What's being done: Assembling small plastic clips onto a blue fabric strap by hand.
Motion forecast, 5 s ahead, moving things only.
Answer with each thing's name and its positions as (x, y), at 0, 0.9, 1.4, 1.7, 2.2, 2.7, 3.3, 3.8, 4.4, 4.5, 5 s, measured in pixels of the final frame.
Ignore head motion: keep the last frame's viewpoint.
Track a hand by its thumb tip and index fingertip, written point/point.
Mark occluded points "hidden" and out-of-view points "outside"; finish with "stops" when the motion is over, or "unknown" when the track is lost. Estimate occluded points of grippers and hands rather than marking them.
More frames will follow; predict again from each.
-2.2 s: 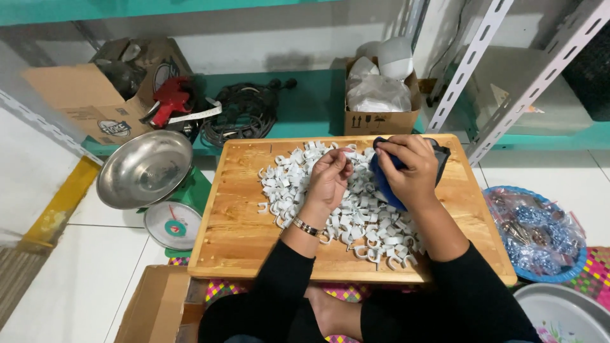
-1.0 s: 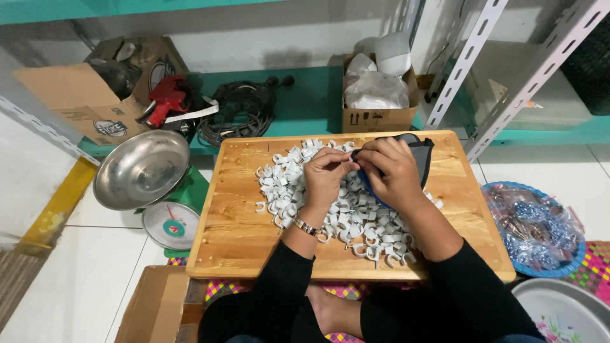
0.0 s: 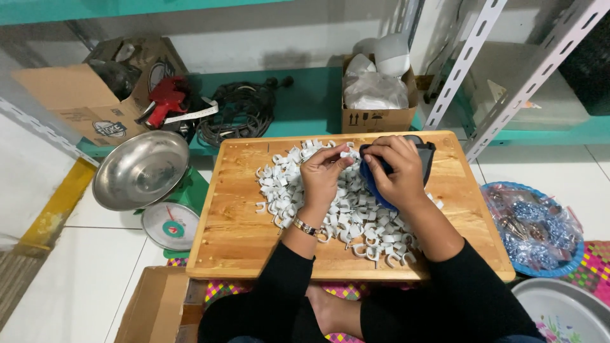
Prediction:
small white plastic clip: (344, 154) (345, 154) (346, 155) (347, 155) (345, 154) (341, 152) (341, 155) (343, 161) (347, 164) (349, 165) (352, 169)
left hand: (356, 158)/(346, 146) (353, 157)/(346, 147) (356, 158)/(349, 148) (356, 158)/(349, 148) (353, 157)/(346, 149) (348, 154)/(342, 146) (340, 152)/(339, 140) (345, 155)/(343, 149) (351, 158)/(348, 151) (357, 161)/(353, 153) (356, 163)/(351, 149)
right hand: (365, 153)/(363, 154) (361, 154)/(359, 154) (361, 155)/(359, 153) (362, 154)/(358, 153) (362, 154)/(358, 152) (360, 157)/(357, 156) (365, 157)/(363, 157) (355, 165)/(355, 165) (356, 164)/(355, 164) (356, 163)/(353, 164) (361, 158)/(359, 157)

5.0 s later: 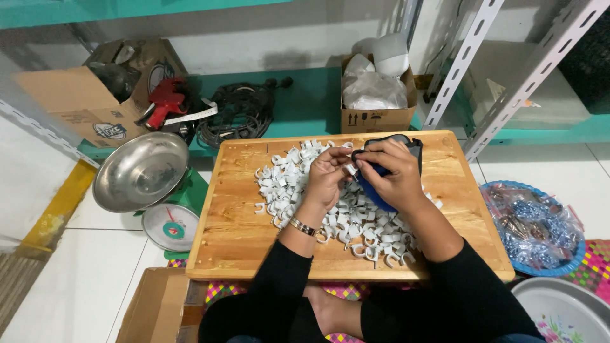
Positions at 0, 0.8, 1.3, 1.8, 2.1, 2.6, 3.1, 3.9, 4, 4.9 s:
small white plastic clip: (351, 169) (355, 170) (351, 166) (339, 149) (345, 142) (353, 146) (355, 149) (350, 151) stops
left hand: (354, 163)/(349, 149) (357, 162)/(350, 160) (353, 158)/(346, 154) (343, 145)/(337, 140) (344, 147)/(344, 142) (356, 148)/(356, 152) (353, 148)/(358, 151) (347, 148)/(357, 150) (345, 149)/(355, 150) (342, 147)/(354, 151)
right hand: (358, 158)/(356, 157) (361, 157)/(360, 157) (358, 157)/(356, 156) (351, 152)/(349, 150) (352, 141)/(350, 139) (360, 141)/(356, 141) (360, 143)/(355, 142) (354, 144)/(355, 147) stops

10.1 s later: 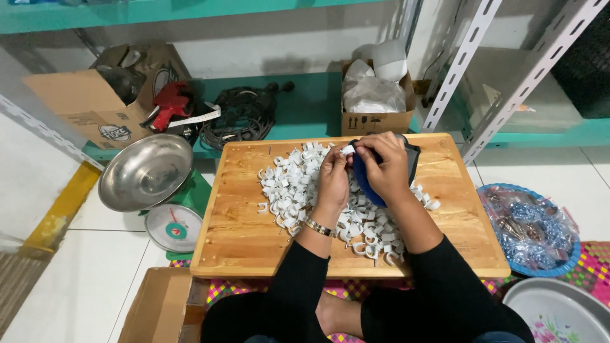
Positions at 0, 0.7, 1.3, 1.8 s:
blue and grey fabric piece: (380, 167) (395, 162) stops

